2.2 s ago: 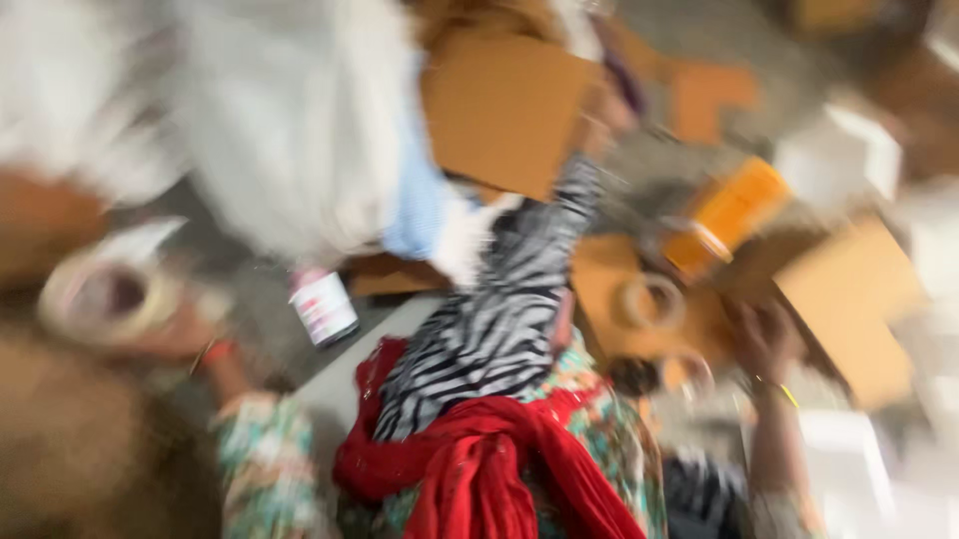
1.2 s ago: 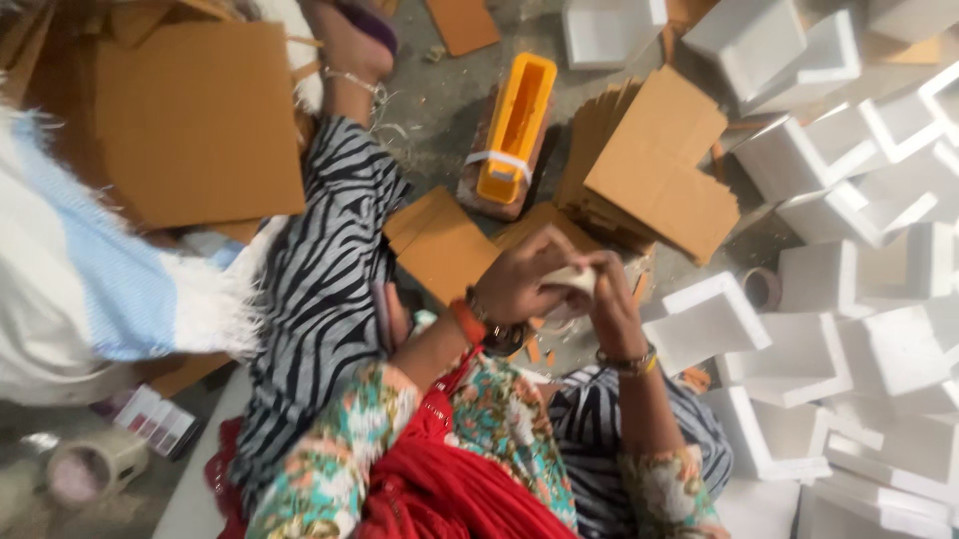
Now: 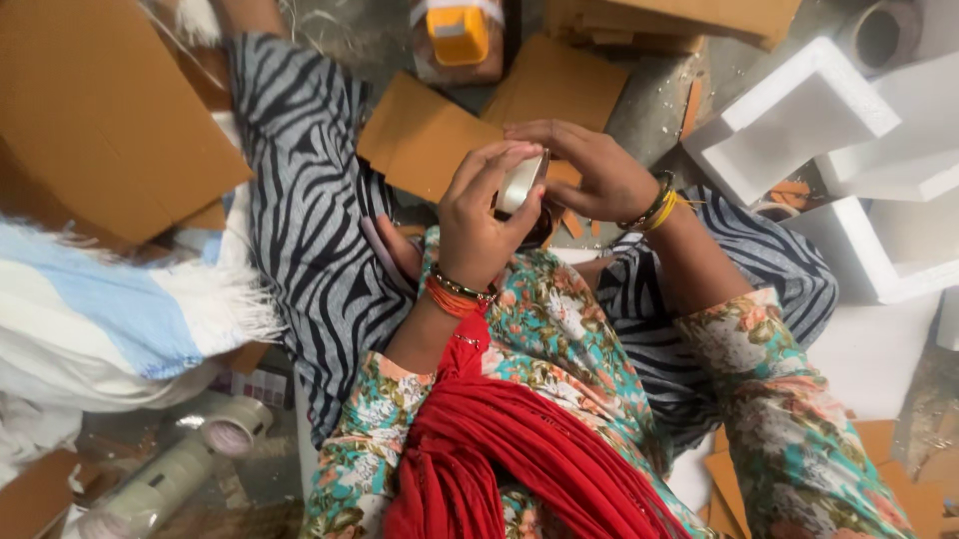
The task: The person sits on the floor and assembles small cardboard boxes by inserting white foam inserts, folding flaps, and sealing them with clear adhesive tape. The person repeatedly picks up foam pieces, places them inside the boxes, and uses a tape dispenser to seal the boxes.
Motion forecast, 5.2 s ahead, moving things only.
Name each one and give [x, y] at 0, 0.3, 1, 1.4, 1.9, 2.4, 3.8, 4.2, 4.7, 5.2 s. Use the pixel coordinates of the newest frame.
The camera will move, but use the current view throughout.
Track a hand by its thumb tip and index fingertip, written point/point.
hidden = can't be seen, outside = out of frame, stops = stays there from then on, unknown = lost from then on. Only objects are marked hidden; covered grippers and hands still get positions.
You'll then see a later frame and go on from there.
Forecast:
clear tape roll: [520, 181] [538, 158] [549, 161] [535, 169] [533, 173] [543, 171] [544, 168] [562, 144] [552, 151] [548, 188]
left hand: [537, 187]/[531, 152] [551, 202]/[532, 144] [542, 210]/[529, 176] [528, 211]/[529, 180] [536, 211]/[522, 199] [532, 214]/[539, 164] [533, 217]/[535, 176] [565, 217]/[561, 167] [565, 223]/[554, 188] [538, 205]/[545, 191]
right hand: [542, 179]/[520, 135] [538, 145]/[526, 122] [539, 147]/[543, 119] [539, 162]/[526, 134] [519, 163]/[518, 141] [526, 157]/[528, 134] [551, 146]/[543, 109] [562, 129]/[547, 114] [535, 146]/[527, 130] [527, 173]/[529, 146]

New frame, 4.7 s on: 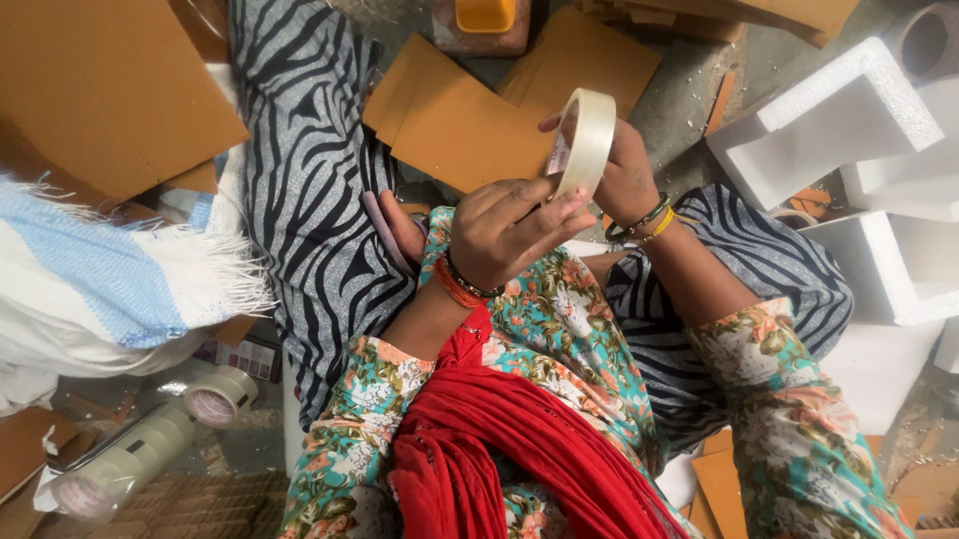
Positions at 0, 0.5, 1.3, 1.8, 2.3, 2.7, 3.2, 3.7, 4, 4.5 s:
clear tape roll: [581, 145] [572, 184] [578, 180] [586, 180] [522, 139] [545, 218] [574, 230] [568, 221] [566, 216] [499, 170]
left hand: [590, 224]/[584, 186] [560, 201]/[568, 187] [564, 202]/[571, 207] [577, 217]/[590, 202] [528, 174]/[525, 155] [549, 236]/[537, 182] [575, 270]/[575, 235] [565, 245]/[569, 227] [567, 238]/[560, 218] [464, 158]/[454, 142]
right hand: [563, 138]/[556, 120] [552, 166]/[559, 138] [558, 160]/[562, 142] [566, 163]/[572, 138] [522, 207]/[538, 148] [583, 238]/[568, 222] [618, 173]/[571, 221] [610, 158]/[565, 218] [609, 152]/[563, 201] [508, 219]/[500, 197]

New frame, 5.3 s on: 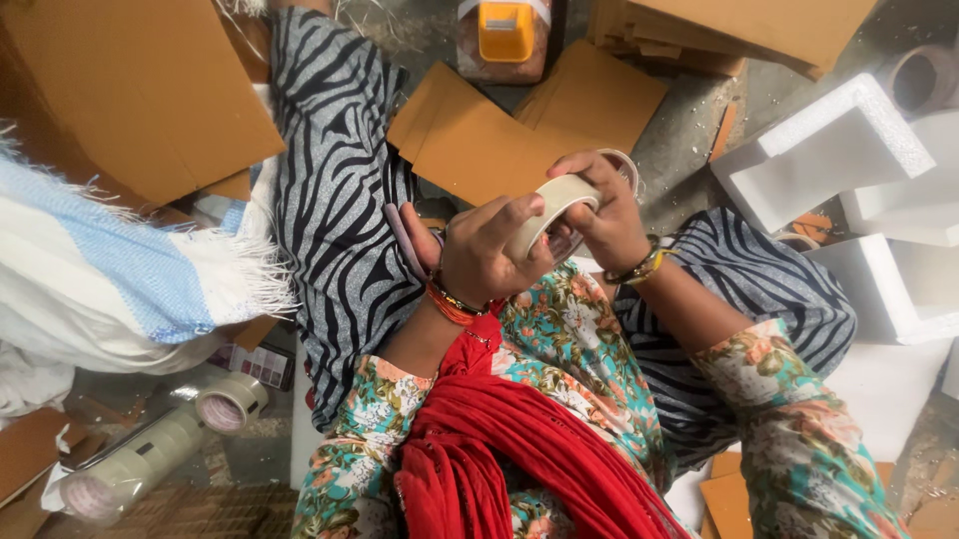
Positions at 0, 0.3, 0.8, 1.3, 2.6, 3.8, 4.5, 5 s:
clear tape roll: [551, 214] [553, 216] [556, 224] [575, 205] [572, 219] [568, 209] [559, 217] [549, 228]
left hand: [541, 238]/[535, 200] [539, 239]/[529, 207] [546, 247]/[542, 215] [569, 252]/[568, 202] [556, 248]/[558, 234] [563, 244]/[553, 220] [563, 256]/[539, 218] [547, 249]/[532, 227]
right hand: [577, 212]/[561, 174] [574, 213]/[558, 178] [578, 222]/[567, 185] [597, 210]/[590, 170] [586, 241]/[578, 195] [579, 225]/[574, 184] [573, 230]/[567, 190] [567, 240]/[560, 199]

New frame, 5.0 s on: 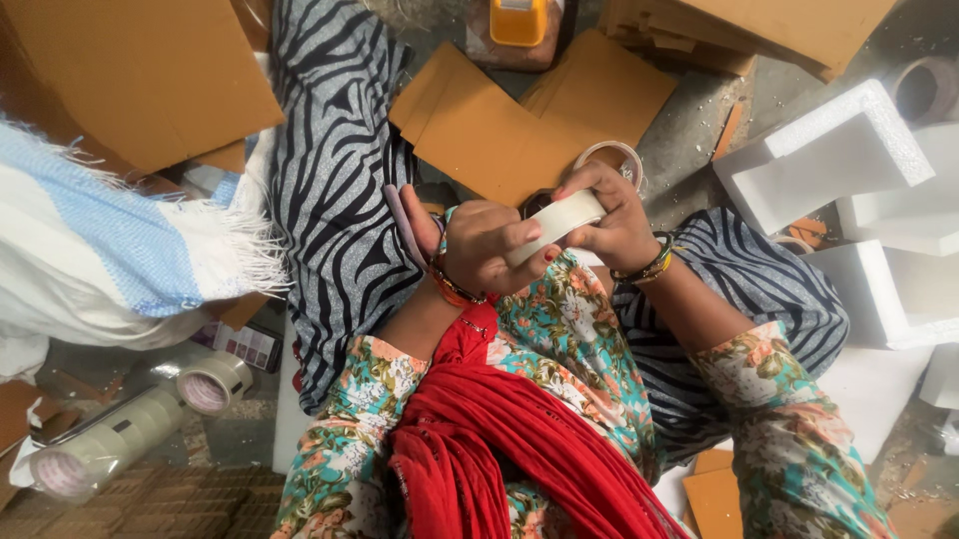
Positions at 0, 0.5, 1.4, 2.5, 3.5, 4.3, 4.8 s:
left hand: [552, 247]/[539, 223] [552, 247]/[532, 210] [546, 232]/[530, 192] [551, 233]/[527, 202] [550, 237]/[532, 207] [552, 244]/[532, 215] [554, 241]/[538, 220]
right hand: [571, 240]/[565, 198] [575, 236]/[567, 194] [571, 225]/[568, 186] [574, 226]/[573, 187] [574, 233]/[574, 191] [578, 235]/[580, 190] [582, 234]/[584, 188]

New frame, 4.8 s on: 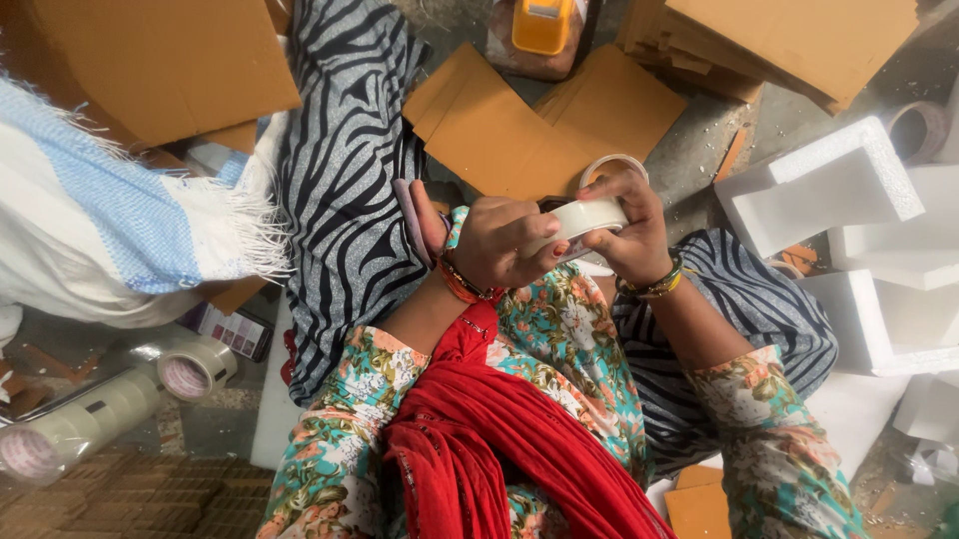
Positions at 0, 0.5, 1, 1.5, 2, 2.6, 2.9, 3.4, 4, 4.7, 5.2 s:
clear tape roll: [575, 225] [581, 224] [587, 169] [583, 175] [579, 178] [580, 176] [576, 179] [571, 180] [571, 182] [551, 189] [540, 186]
left hand: [564, 244]/[552, 222] [569, 247]/[554, 224] [541, 183]/[545, 157] [533, 174]/[530, 165] [530, 169]/[529, 166] [533, 168]/[530, 159] [530, 167]/[521, 159] [526, 159]/[531, 160] [535, 170]/[527, 166] [502, 143]/[501, 144] [451, 128]/[450, 120]
right hand: [587, 242]/[591, 198] [586, 241]/[589, 197] [569, 226]/[590, 182] [563, 227]/[570, 186] [561, 230]/[570, 186] [560, 228]/[570, 183] [557, 228]/[561, 181] [557, 226]/[570, 181] [551, 230]/[570, 184] [537, 246]/[545, 205] [552, 241]/[559, 214]

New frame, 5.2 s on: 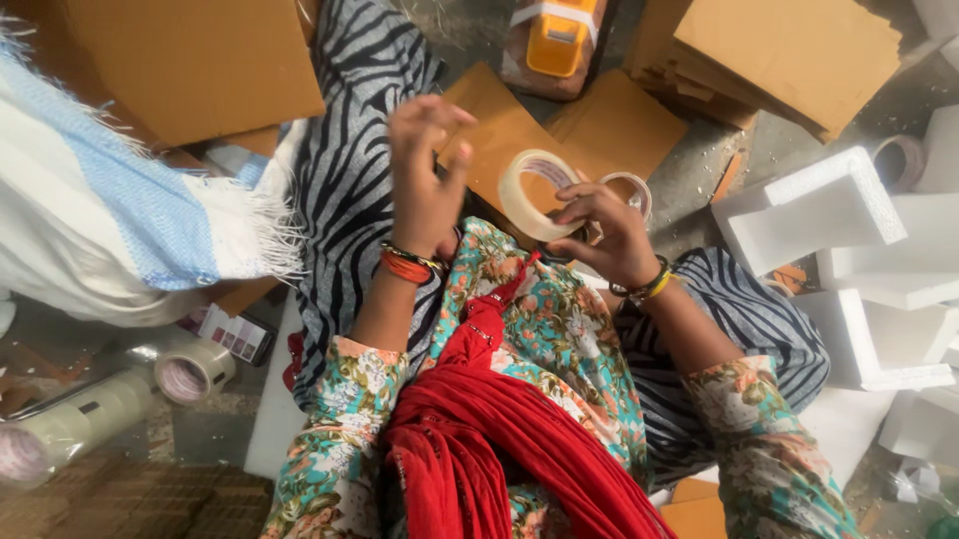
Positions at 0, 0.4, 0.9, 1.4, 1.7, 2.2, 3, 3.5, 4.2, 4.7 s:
clear tape roll: [542, 195] [562, 176] [557, 217] [555, 248] [676, 181] [695, 176] [605, 199] [620, 200] [604, 210] [594, 212]
black tape dispenser spool: [556, 252] [556, 252] [556, 252] [556, 252] [556, 252] [573, 249] [599, 215] [588, 210] [601, 227] [589, 222]
left hand: [463, 135]/[462, 127] [529, 170]/[523, 156] [552, 193]/[536, 187] [472, 138]/[493, 144] [467, 162]/[473, 158] [567, 267]/[559, 211] [579, 247]/[574, 166] [579, 247]/[553, 167] [591, 257]/[571, 172] [586, 259]/[558, 179]
right hand: [552, 248]/[560, 222] [569, 232]/[585, 203] [546, 253]/[559, 166] [558, 310]/[537, 205] [707, 233]/[694, 110] [728, 213]/[716, 107] [610, 227]/[608, 153] [632, 225]/[625, 149] [629, 213]/[603, 149] [616, 224]/[605, 156]

